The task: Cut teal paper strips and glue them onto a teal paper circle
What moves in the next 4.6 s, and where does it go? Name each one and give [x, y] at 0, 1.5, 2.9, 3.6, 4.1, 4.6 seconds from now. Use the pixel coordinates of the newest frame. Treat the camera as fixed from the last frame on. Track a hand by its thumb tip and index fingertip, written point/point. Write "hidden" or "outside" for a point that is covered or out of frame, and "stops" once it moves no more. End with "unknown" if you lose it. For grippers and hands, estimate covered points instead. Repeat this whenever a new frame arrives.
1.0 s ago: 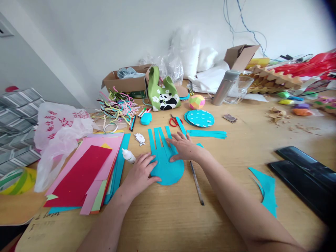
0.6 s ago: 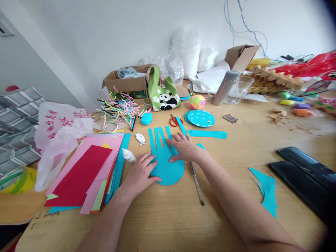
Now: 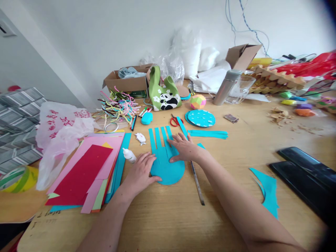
left hand: [161, 179]/[158, 158] [159, 179]/[157, 163] [159, 178]/[156, 163] [158, 179]/[157, 162] [157, 171]/[157, 161] [154, 166]/[157, 160]
right hand: [170, 162]/[167, 140] [174, 156]/[173, 136] [171, 161]/[165, 141] [170, 162]/[165, 141] [170, 125]/[170, 124] [198, 172]/[195, 170]

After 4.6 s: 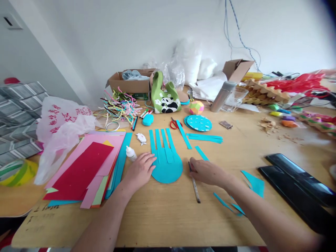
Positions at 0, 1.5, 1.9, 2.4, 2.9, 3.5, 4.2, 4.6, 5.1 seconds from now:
pen with black ends: [194, 182] [177, 154] [176, 155] [176, 155] [176, 155] [176, 155] [176, 155] [175, 155] [183, 150]
left hand: [154, 165]/[158, 159] [169, 179]/[167, 168] [169, 179]/[166, 169] [169, 180]/[166, 170] [169, 179]/[166, 170] [169, 179]/[166, 169] [168, 179]/[166, 169] [168, 179]/[166, 168] [165, 173]/[165, 165]
right hand: [195, 172]/[192, 170] [169, 156]/[171, 160] [169, 156]/[171, 161] [169, 156]/[171, 161] [169, 156]/[171, 161] [169, 157]/[171, 161] [169, 157]/[171, 161] [169, 157]/[170, 160] [176, 148]/[172, 145]

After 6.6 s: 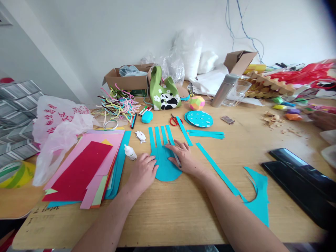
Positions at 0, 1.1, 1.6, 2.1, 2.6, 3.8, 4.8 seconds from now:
pen with black ends: [175, 154] [170, 161] [174, 157] [184, 147] stops
left hand: [158, 165]/[159, 161] [151, 165]/[158, 166] stops
right hand: [171, 157]/[165, 146] [168, 161]/[157, 154] [171, 155]/[162, 149] [177, 150]/[174, 141] [177, 156]/[175, 142] stops

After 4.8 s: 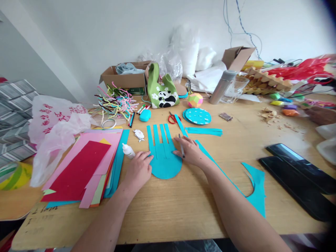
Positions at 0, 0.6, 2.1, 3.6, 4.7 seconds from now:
pen with black ends: [182, 146] [181, 146] [181, 146] [169, 157] [167, 159]
left hand: [147, 163]/[155, 156] [147, 164]/[155, 157] [147, 163]/[156, 157] [155, 171]/[153, 176] [153, 178]/[156, 174]
right hand: [175, 152]/[174, 139] [174, 153]/[173, 140] [173, 152]/[173, 139] [160, 158]/[164, 161] [159, 160]/[162, 162]

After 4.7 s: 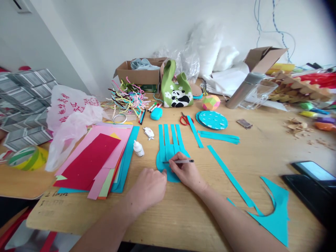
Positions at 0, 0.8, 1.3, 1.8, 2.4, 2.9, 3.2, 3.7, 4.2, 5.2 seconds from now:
pen with black ends: [178, 162] [187, 157] [186, 158] [192, 156] [196, 154] [195, 154] [199, 153] [200, 152] [199, 153] [202, 153]
right hand: [170, 161]/[172, 164] [178, 158]/[180, 161] [177, 158]/[180, 162] [184, 155]/[185, 159] [187, 154]/[190, 158] [186, 154]/[188, 159] [191, 152]/[194, 158] stops

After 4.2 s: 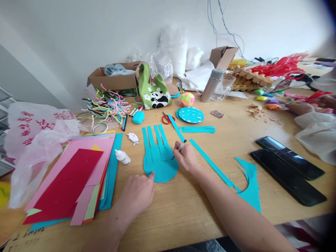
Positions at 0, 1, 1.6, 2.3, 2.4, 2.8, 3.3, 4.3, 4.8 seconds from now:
pen with black ends: [180, 149] [181, 150] [167, 158] [189, 149] [187, 150] [200, 131] [211, 146] [204, 142] [208, 146]
right hand: [175, 150]/[177, 154] [175, 151]/[177, 155] [161, 158]/[164, 163] [182, 143]/[178, 139] [178, 144]/[175, 141] [187, 128]/[183, 125] [213, 148]/[200, 141] [201, 154]/[199, 152] [165, 141]/[172, 139]

